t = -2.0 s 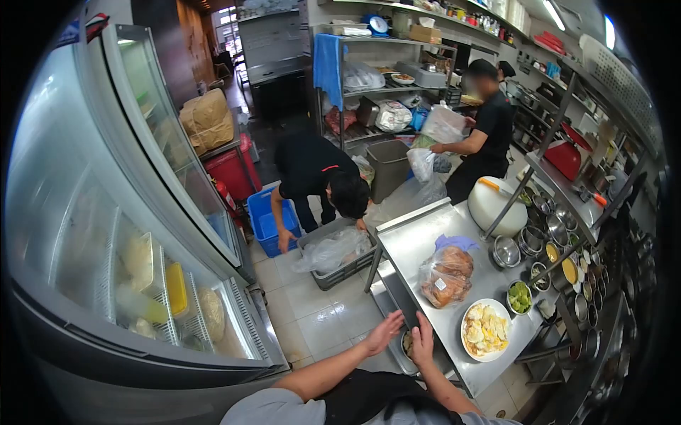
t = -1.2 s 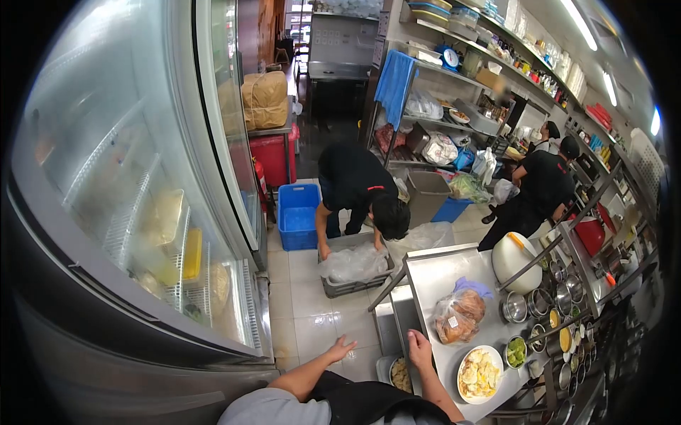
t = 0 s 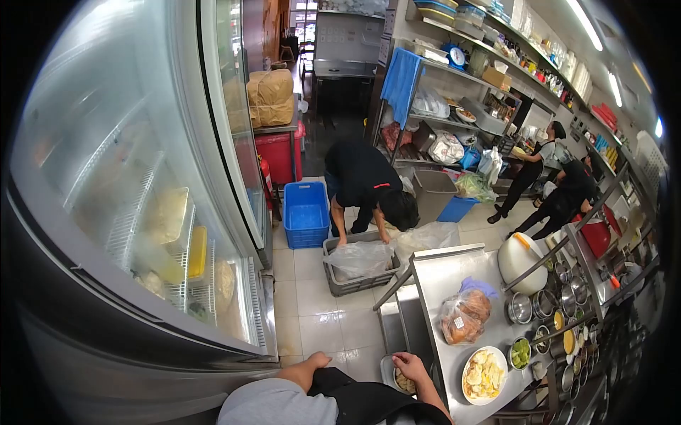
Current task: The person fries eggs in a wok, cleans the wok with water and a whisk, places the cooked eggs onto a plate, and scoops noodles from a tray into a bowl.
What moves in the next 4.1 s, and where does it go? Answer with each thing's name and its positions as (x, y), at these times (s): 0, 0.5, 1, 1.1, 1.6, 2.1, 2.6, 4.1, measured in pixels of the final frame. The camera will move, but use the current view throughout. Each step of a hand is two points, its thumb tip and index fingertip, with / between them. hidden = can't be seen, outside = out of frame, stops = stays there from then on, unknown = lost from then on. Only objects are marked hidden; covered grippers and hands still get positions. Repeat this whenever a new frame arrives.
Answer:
left hand: (333, 358)/(324, 359) (326, 363)/(317, 368) (332, 361)/(323, 366) (334, 356)/(326, 357) (331, 326)/(323, 331) (355, 297)/(349, 302) (317, 285)/(310, 288) (356, 278)/(351, 284)
right hand: (394, 358)/(395, 355) (393, 357)/(395, 354) (400, 354)/(397, 354) (402, 346)/(398, 347) (415, 265)/(415, 264) (413, 254)/(417, 241) (413, 256)/(416, 245) (388, 286)/(389, 287)

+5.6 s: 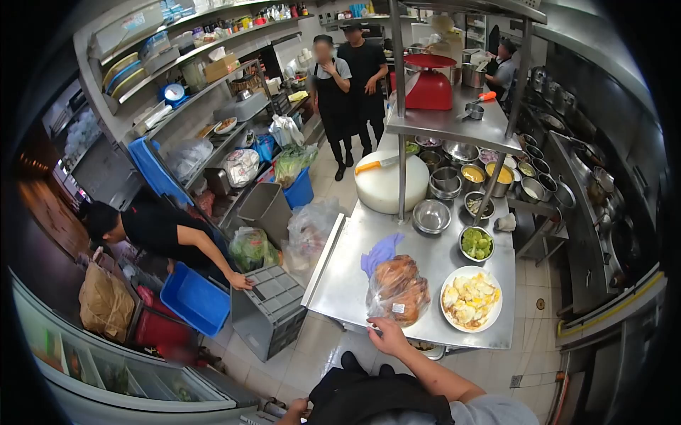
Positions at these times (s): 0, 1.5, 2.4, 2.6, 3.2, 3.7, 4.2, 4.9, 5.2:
clear bag of roasted meat: (398, 290) (398, 290) (395, 278) (397, 274) stops
left hand: (314, 400)/(313, 398) (291, 321)/(292, 322) (293, 338)/(290, 341) (306, 326)/(304, 327) (266, 263)/(287, 264) (241, 285)/(246, 285) (229, 334)/(228, 334) (195, 305)/(206, 315) (206, 336)/(214, 348)
right hand: (371, 329)/(371, 321) (384, 345)/(392, 348) (385, 294)/(400, 292) (392, 293)/(410, 290) (271, 267)/(281, 252) (285, 259)/(296, 249) (252, 277)/(256, 272) (232, 330)/(240, 329) (265, 336)/(276, 336)

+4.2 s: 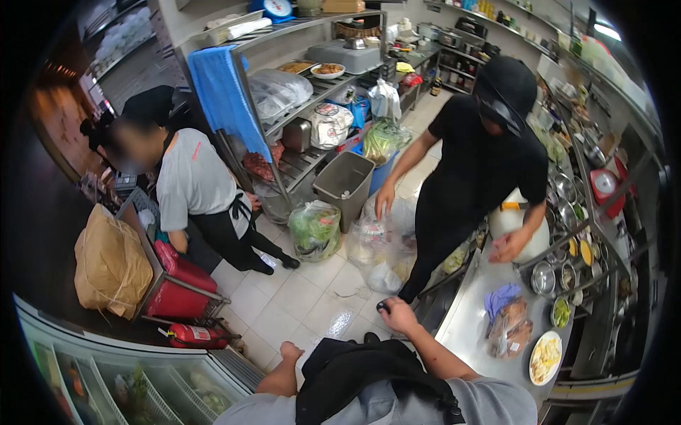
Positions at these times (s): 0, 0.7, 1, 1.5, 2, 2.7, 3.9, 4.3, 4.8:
left hand: (297, 347)/(293, 345) (262, 311)/(270, 320) (267, 347)/(269, 357) (299, 389)/(298, 380) (313, 410)/(309, 409) (396, 356)/(387, 348) (376, 254)/(368, 260) (394, 203)/(389, 206) (461, 115)/(456, 115)
right hand: (383, 310)/(386, 301) (319, 356)/(325, 351) (361, 366)/(369, 365) (412, 335)/(415, 327) (423, 327)/(427, 321) (424, 325)/(427, 323) (444, 262)/(446, 259) (456, 196)/(459, 197) (477, 134)/(479, 136)

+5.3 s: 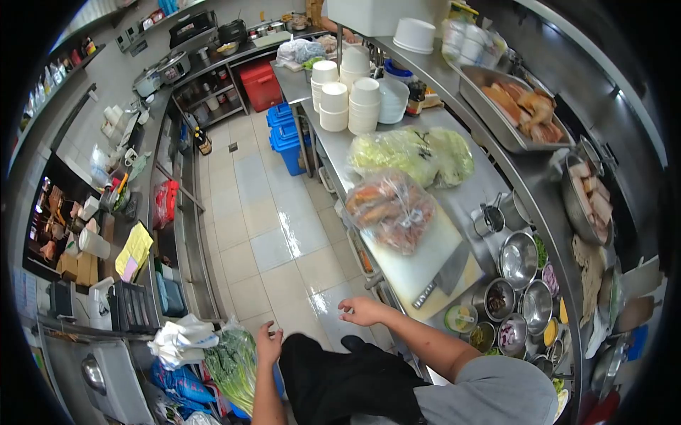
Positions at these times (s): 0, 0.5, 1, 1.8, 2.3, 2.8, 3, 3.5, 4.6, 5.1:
white bowl: hidden hidden hidden hidden hidden hidden hidden hidden (305, 260) (341, 224)
left hand: (281, 331)/(272, 322) (300, 234)/(302, 227) (309, 246)/(313, 242) (373, 257)/(382, 254) (418, 237)/(425, 230) (428, 232)/(434, 227) (419, 226)/(425, 221) (384, 214)/(389, 210) (276, 251)/(285, 255) (331, 211)/(344, 220)
right hand: (341, 316)/(341, 307) (332, 267)/(336, 260) (317, 268)/(322, 268) (301, 249)/(301, 249) (288, 252)/(286, 252) (290, 262)/(289, 262) (288, 262)/(287, 262) (287, 267)/(286, 268) (297, 272)/(308, 272) (351, 228)/(367, 224)

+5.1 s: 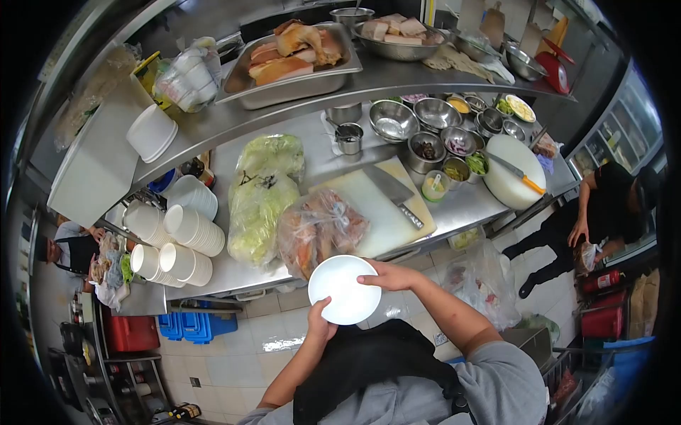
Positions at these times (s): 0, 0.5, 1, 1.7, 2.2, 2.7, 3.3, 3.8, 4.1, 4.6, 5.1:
white bowl: (345, 289) (316, 284) (338, 306) (429, 381) (499, 405) (504, 415) (522, 421) (548, 410) (564, 404) (571, 412) (582, 418)
left hand: (327, 297)/(332, 285) (302, 298)/(304, 290) (338, 326)/(333, 317) (439, 395)/(422, 391) (514, 400)/(502, 403) (520, 405)/(509, 407) (538, 409)/(528, 412) (563, 396)/(553, 402) (579, 390)/(567, 397) (585, 399)/(574, 406) (594, 405)/(585, 412)
right hand: (359, 278)/(351, 262) (330, 132)/(330, 128) (338, 119)/(344, 116) (368, 283)/(354, 285) outside outside unknown

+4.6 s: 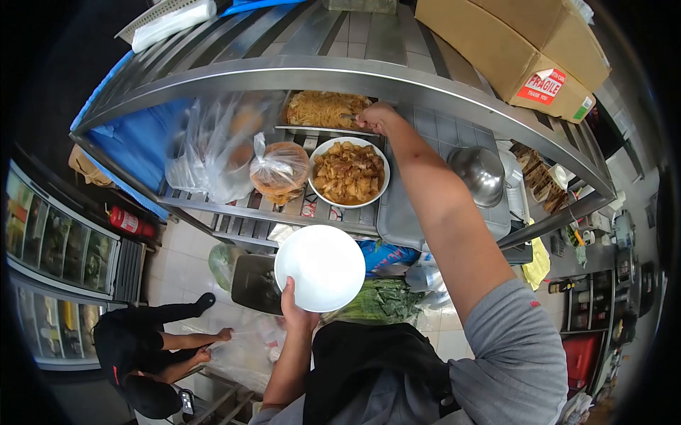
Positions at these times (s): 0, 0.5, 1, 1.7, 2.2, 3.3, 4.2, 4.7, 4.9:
white bowl: (319, 268) (311, 242) (315, 124) (323, 108) (299, 111) (300, 111) (317, 107) (279, 108) (275, 109)
metal tongs: (353, 117) hidden hidden (340, 102) hidden hidden (327, 93) hidden hidden
left hand: (287, 278)/(302, 262) (278, 254)/(293, 236) (291, 122)/(301, 126) (293, 102)/(313, 100) (270, 105)/(288, 104) (272, 106)/(288, 103) (284, 106)/(304, 104) (248, 108)/(267, 103) (241, 110)/(261, 103)
right hand: (356, 117)/(360, 124) (374, 74)/(374, 80) (379, 51)/(381, 50) (350, 62)/(351, 51) (378, 83)/(380, 70) (383, 40)/(379, 44) (353, 65)/(360, 59) (346, 107)/(357, 99) (331, 111)/(345, 108)

